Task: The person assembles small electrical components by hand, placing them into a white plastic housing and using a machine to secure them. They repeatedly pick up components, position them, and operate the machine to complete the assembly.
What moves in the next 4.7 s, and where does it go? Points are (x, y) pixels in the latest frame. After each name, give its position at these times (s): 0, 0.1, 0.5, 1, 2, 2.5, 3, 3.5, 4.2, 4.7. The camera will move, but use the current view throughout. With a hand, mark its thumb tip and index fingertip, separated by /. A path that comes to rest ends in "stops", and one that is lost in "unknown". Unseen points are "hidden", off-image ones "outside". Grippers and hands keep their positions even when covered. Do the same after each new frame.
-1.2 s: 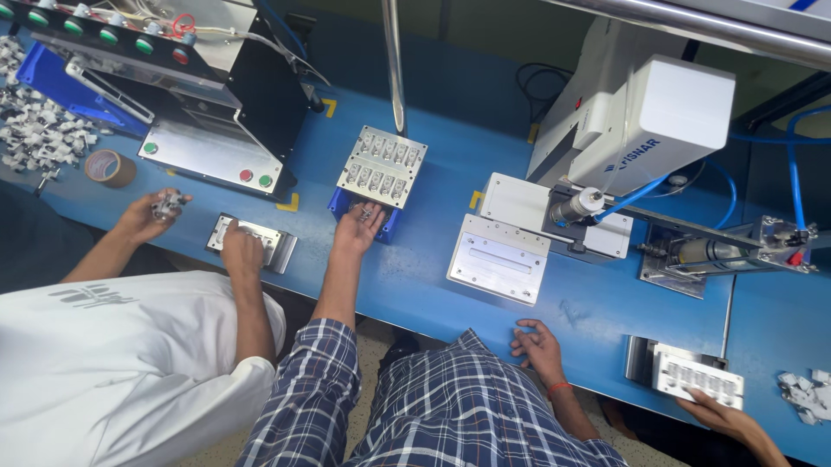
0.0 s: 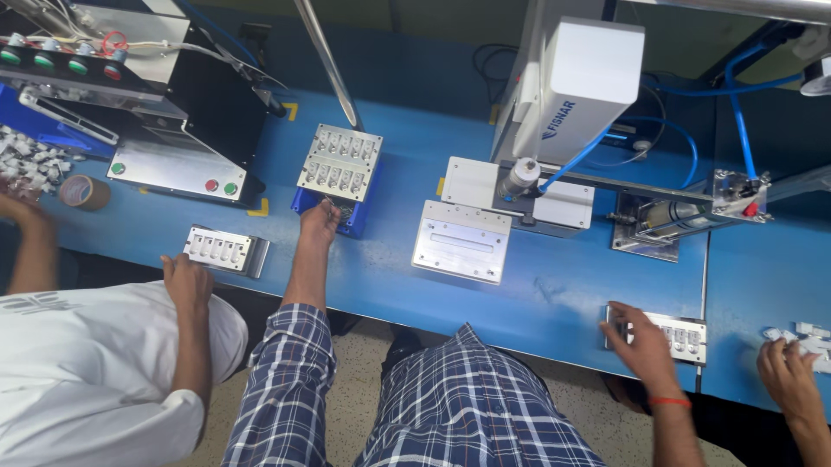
metal fixture plate loaded with components: (662, 336) (662, 336) (668, 335) (554, 301) (460, 248) stops
metal plate with five white slots: (217, 246) (217, 246) (217, 246) (217, 246) (217, 246) (217, 246) (217, 246) (217, 246) (375, 274) (380, 278)
handful of small screws: hidden hidden (333, 216) (361, 270) hidden hidden hidden hidden hidden hidden
left hand: (331, 190)/(334, 189) (333, 190)/(335, 189) (336, 202)/(337, 191) (345, 258)/(361, 253) (422, 296)/(431, 302) (419, 312)/(426, 318) (412, 318)/(424, 322) (376, 328)/(388, 326) (334, 237)/(332, 238) (334, 198)/(334, 189)
right hand: (599, 327)/(611, 306) (618, 335)/(635, 303) (650, 360)/(644, 310) (546, 325)/(543, 269) (441, 278)/(442, 223) (469, 288)/(478, 233) (556, 210)/(569, 193) (576, 145)/(580, 118) (404, 311)/(395, 283) (401, 306)/(403, 285)

